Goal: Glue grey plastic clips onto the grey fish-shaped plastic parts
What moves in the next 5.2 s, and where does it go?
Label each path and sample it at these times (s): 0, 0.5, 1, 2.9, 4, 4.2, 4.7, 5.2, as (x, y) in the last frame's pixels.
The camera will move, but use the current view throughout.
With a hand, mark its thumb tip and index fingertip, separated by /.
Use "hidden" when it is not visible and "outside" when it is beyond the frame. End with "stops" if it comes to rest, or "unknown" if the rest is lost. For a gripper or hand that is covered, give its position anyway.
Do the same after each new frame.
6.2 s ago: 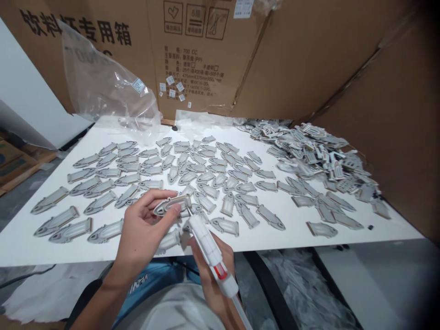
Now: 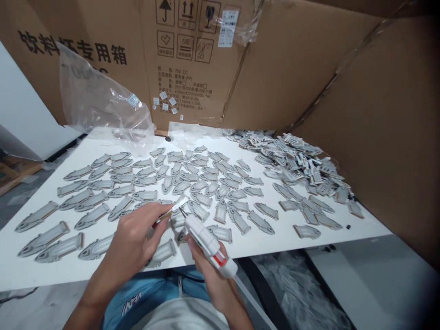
white hot glue gun: hidden hidden (214, 255) (204, 255) (202, 245) (232, 251) (271, 275) (272, 297)
grey fish-shaped plastic part: (172, 209) (167, 204) (160, 208) (166, 215) (160, 209) (160, 209) (187, 209) (269, 202)
left hand: (166, 218)/(174, 210) (173, 209)/(168, 214) (172, 208)/(166, 212) (176, 211)/(168, 211) (168, 207)/(164, 204) (170, 205)/(163, 204) (206, 215)/(195, 198) (274, 208)/(271, 200)

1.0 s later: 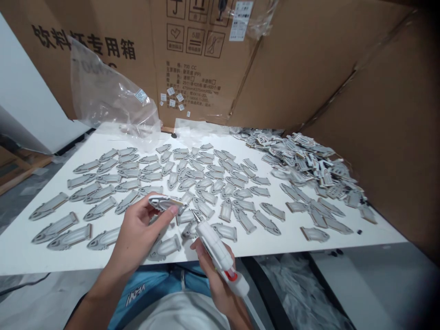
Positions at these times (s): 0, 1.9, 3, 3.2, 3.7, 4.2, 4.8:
white hot glue gun: (219, 253) (209, 252) (207, 242) (238, 250) (277, 276) (277, 298) (284, 295)
grey fish-shaped plastic part: (167, 204) (172, 211) (167, 205) (167, 205) (193, 206) (276, 202) (276, 202)
left hand: (178, 205)/(172, 208) (183, 207)/(174, 207) (175, 203)/(170, 200) (177, 201)/(169, 200) (213, 213)/(201, 196) (281, 209)/(278, 201) (301, 216)/(293, 211)
right hand: (197, 242)/(195, 253) (192, 242)/(193, 253) (191, 241)/(191, 242) (212, 240)/(204, 235) (257, 247)/(243, 250) (257, 267)/(240, 266) (262, 271)/(249, 267)

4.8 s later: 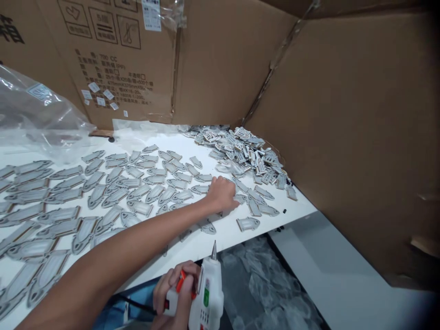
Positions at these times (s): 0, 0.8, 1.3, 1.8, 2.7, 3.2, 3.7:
white hot glue gun: (209, 293) (167, 275) (150, 273) (131, 270) (130, 265) (123, 261) (136, 268)
grey fish-shaped plastic part: (237, 199) (94, 230) (83, 232) (84, 233) (71, 229) (59, 228) (46, 228)
left hand: (237, 203)/(232, 200) (95, 228)/(99, 217) (79, 233)/(87, 230) (78, 235)/(86, 232) (65, 237)/(70, 233) (53, 235)/(62, 229) (51, 227)/(60, 223)
right hand: (191, 274)/(180, 272) (145, 253)/(141, 269) unknown

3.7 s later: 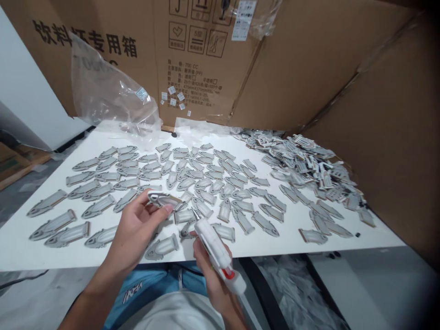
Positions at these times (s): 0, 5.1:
white hot glue gun: (217, 251) (267, 306)
grey fish-shaped plastic part: (313, 237) (323, 247)
left hand: (173, 201)/(168, 199) (309, 245)/(308, 238)
right hand: (195, 242)/(193, 243) (245, 277)/(229, 269)

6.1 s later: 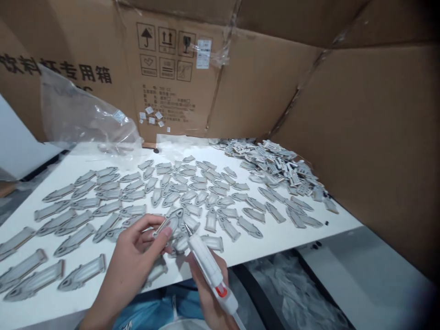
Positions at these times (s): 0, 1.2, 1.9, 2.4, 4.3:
white hot glue gun: (209, 268) (203, 264) (204, 265) (204, 265) (208, 257)
grey fish-shaped plastic part: (169, 224) (168, 227) (168, 227) (167, 227) (151, 214)
left hand: (173, 225)/(165, 223) (171, 230)/(166, 230) (170, 231)/(167, 231) (169, 229)/(166, 231) (154, 218)/(148, 217)
right hand: (190, 257)/(192, 268) (185, 256)/(186, 267) (185, 256)/(187, 267) (186, 254)/(187, 268) (187, 254)/(186, 257)

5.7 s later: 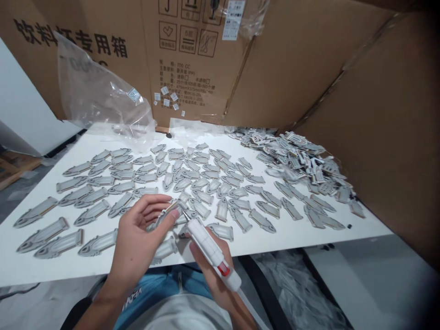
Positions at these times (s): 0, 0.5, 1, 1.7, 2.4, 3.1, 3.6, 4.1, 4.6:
white hot glue gun: (210, 248) (209, 248) (208, 248) (211, 248) (218, 250) (211, 248) (219, 257) (241, 271) (260, 276)
grey fish-shaped plastic part: (165, 214) (165, 216) (165, 215) (165, 215) (166, 214) (167, 214) (163, 214) (185, 188) (254, 168)
left hand: (178, 208)/(169, 199) (178, 208)/(169, 200) (178, 207)/(168, 201) (178, 209)/(169, 203) (176, 207)/(167, 202) (178, 209)/(169, 203) (173, 206)/(165, 201) (199, 187)/(189, 175) (257, 170)/(256, 164)
right hand: (192, 241)/(188, 244) (191, 240)/(199, 255) (191, 242)/(195, 254) (191, 242)/(191, 244) (195, 239)/(190, 243) (191, 241)/(199, 255) (196, 247)/(193, 256) (221, 253)/(207, 254) (238, 252)/(224, 261)

